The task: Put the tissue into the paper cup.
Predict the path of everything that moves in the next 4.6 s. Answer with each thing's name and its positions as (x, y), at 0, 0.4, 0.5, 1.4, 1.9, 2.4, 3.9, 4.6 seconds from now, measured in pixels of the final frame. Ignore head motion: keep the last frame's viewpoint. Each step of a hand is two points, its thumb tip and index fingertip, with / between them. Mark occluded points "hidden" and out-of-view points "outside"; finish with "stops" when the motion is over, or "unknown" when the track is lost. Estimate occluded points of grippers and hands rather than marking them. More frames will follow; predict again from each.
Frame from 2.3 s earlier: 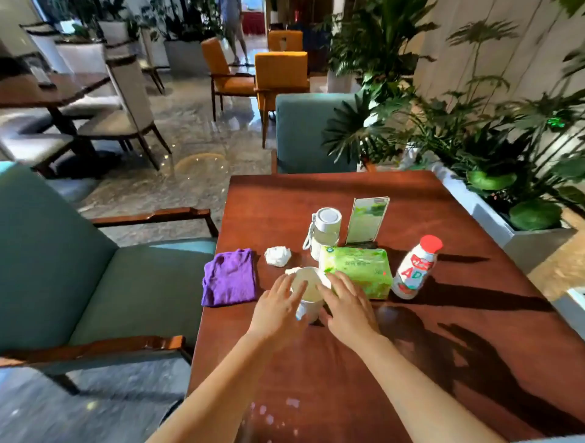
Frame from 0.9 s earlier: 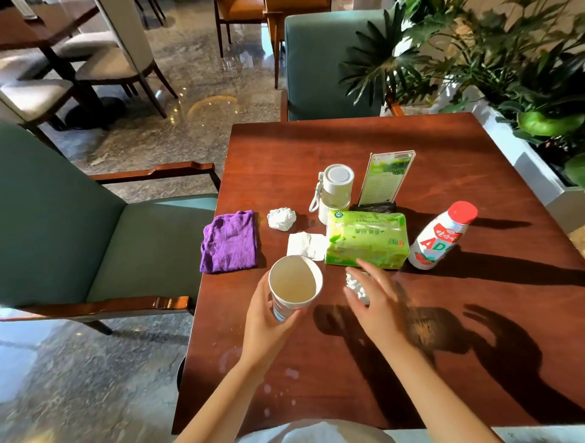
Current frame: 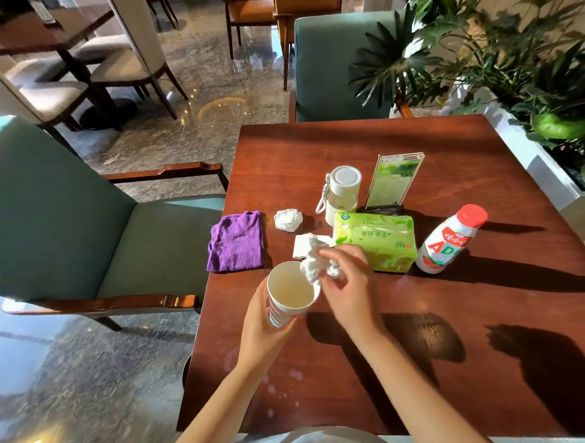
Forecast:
white paper cup: (292, 292) (284, 284) (284, 286) (244, 299) (270, 294) (276, 286) (262, 289) (321, 280)
small crumpled white tissue: (316, 262) (295, 273) (289, 277) (245, 300) (272, 293) hidden hidden hidden
folded white tissue: (308, 245) (308, 245) (308, 245) (309, 251) (304, 255) (280, 272) (263, 284) hidden
white tissue ball: (288, 219) (288, 219) (288, 219) (288, 219) (288, 219) (288, 219) (299, 257) (326, 263)
left hand: (305, 313)/(283, 272) (298, 307)/(274, 270) (296, 310)/(274, 271) (262, 319)/(230, 284) (285, 313)/(258, 274) (291, 307)/(269, 270) (277, 305)/(248, 269) (330, 295)/(323, 258)
right hand: (323, 276)/(317, 257) (288, 309)/(289, 295) (289, 311)/(290, 299) (307, 260)/(297, 253) (315, 260)/(310, 248) (281, 301)/(280, 289) (305, 266)/(302, 257) (319, 304)/(326, 300)

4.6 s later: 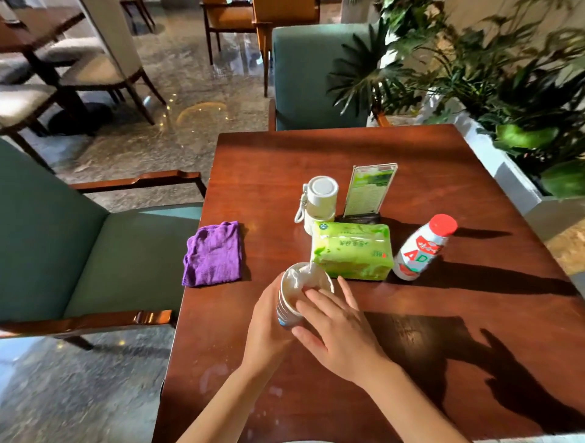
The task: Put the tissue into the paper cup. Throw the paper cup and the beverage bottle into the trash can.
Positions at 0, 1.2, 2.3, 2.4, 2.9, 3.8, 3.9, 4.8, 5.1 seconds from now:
white paper cup: (297, 294) (344, 298) (138, 382) (115, 398) (40, 420) (154, 375) (168, 376) (185, 379) (184, 390)
white tissue ball: (303, 277) (367, 290) (96, 413) (65, 432) outside (130, 370) (146, 372) hidden hidden
red-capped beverage bottle: (423, 248) (422, 251) (188, 402) (152, 422) (67, 423) (174, 388) (184, 391) (191, 398) (198, 398)
left hand: (307, 309)/(299, 271) (361, 317)/(359, 274) (138, 434)/(91, 388) outside/(55, 411) outside (139, 387)/(139, 363) (153, 386)/(156, 365) (177, 394)/(179, 376) (128, 392)/(134, 385)
right hand: (295, 319)/(303, 314) (429, 240)/(429, 214) (187, 396)/(163, 367) (146, 416)/(120, 387) (56, 426)/(27, 399) (167, 387)/(171, 369) (179, 388)/(182, 371) (189, 389)/(196, 375) (150, 394)/(158, 389)

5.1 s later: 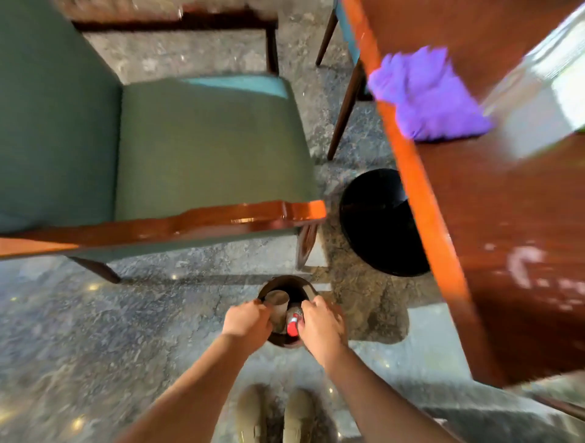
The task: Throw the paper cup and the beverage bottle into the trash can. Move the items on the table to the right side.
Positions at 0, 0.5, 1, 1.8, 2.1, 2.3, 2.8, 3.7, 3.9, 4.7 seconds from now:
green tissue pack: (562, 73) (562, 73) (562, 73) (562, 73) (562, 73) (562, 73) outside outside outside outside
left hand: (268, 314)/(265, 305) (390, 267)/(355, 235) outside outside outside outside outside outside outside outside
right hand: (303, 313)/(305, 307) (477, 305)/(469, 279) outside outside outside outside outside outside outside outside

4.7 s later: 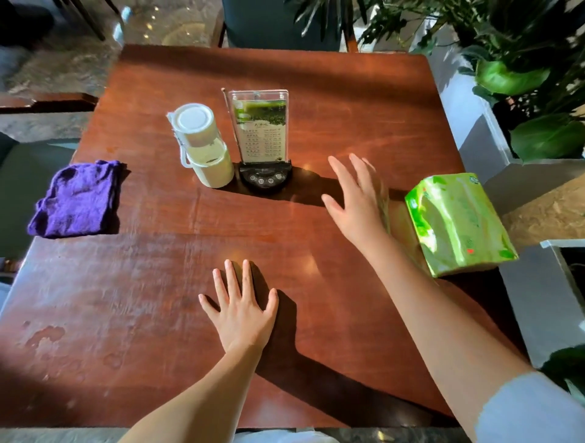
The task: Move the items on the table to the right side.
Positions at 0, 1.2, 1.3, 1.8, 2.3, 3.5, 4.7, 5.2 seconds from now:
acrylic menu stand: (261, 138) (372, 148) (389, 149) (398, 154) stops
white water bottle with strap: (203, 146) (203, 146) (203, 146) (203, 146) (203, 146) (314, 200) (398, 228) (414, 219)
left hand: (271, 287)/(241, 259) (271, 287)/(242, 259) (271, 288)/(242, 259) (271, 287)/(241, 259) (270, 285)/(240, 257) (271, 287)/(242, 260) (271, 288)/(241, 260) (251, 295)/(242, 282)
right hand: (322, 192)/(328, 156) (411, 110)/(399, 99) (429, 117)/(418, 105) (417, 159)/(436, 118) (232, 179)/(224, 135) (314, 206)/(304, 170) (409, 220)/(416, 185) (316, 289)/(309, 272)

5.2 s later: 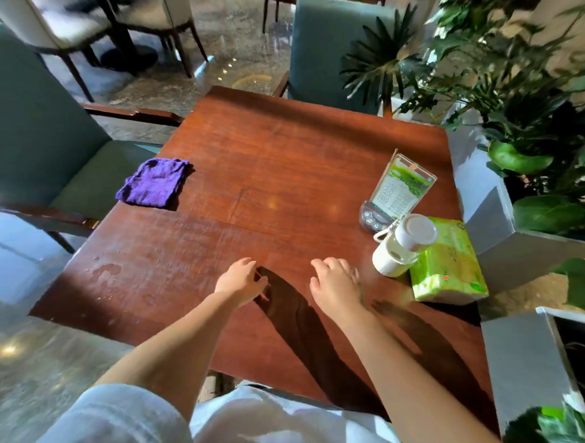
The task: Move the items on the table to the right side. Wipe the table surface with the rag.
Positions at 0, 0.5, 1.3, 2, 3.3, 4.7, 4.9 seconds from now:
purple rag: (154, 182) (154, 182) (154, 182) (158, 191) (187, 273) (131, 282) (91, 281)
left hand: (263, 275)/(258, 266) (196, 252)/(191, 256) (146, 184)/(156, 167) (148, 194)/(153, 197) (157, 268)/(182, 252) (136, 220)/(156, 206) (137, 220)/(156, 206)
right hand: (314, 275)/(311, 263) (229, 255)/(229, 247) (163, 183)/(166, 166) (168, 197)/(172, 198) (195, 270)/(213, 259) (116, 273)/(142, 256) (72, 279)/(91, 257)

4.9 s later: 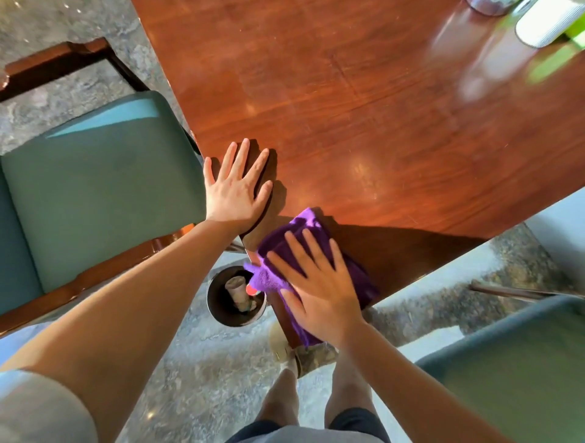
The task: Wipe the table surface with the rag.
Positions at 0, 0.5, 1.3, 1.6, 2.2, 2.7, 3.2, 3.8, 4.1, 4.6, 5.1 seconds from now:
purple rag: (306, 272) (310, 318) (288, 272) (284, 281) (291, 287) (302, 317) (275, 185) (222, 66) (210, 60) (207, 70) (206, 58)
left hand: (267, 179)/(263, 150) (266, 177)/(263, 147) (267, 177)/(263, 149) (273, 221)/(249, 178) (297, 324)/(295, 289) (281, 318)/(291, 297) (253, 183)/(260, 154) (194, 64)/(199, 43) (189, 59)/(192, 42) (207, 86)/(206, 67) (223, 78)/(204, 53)
right hand: (284, 288)/(273, 253) (310, 300)/(312, 293) (260, 302)/(248, 264) (313, 276)/(286, 248) (324, 312)/(301, 284) (319, 314)/(304, 302) (300, 171)/(276, 157) (236, 44)/(216, 44) (223, 42)/(205, 40) (237, 71)/(223, 69) (237, 60)/(223, 37)

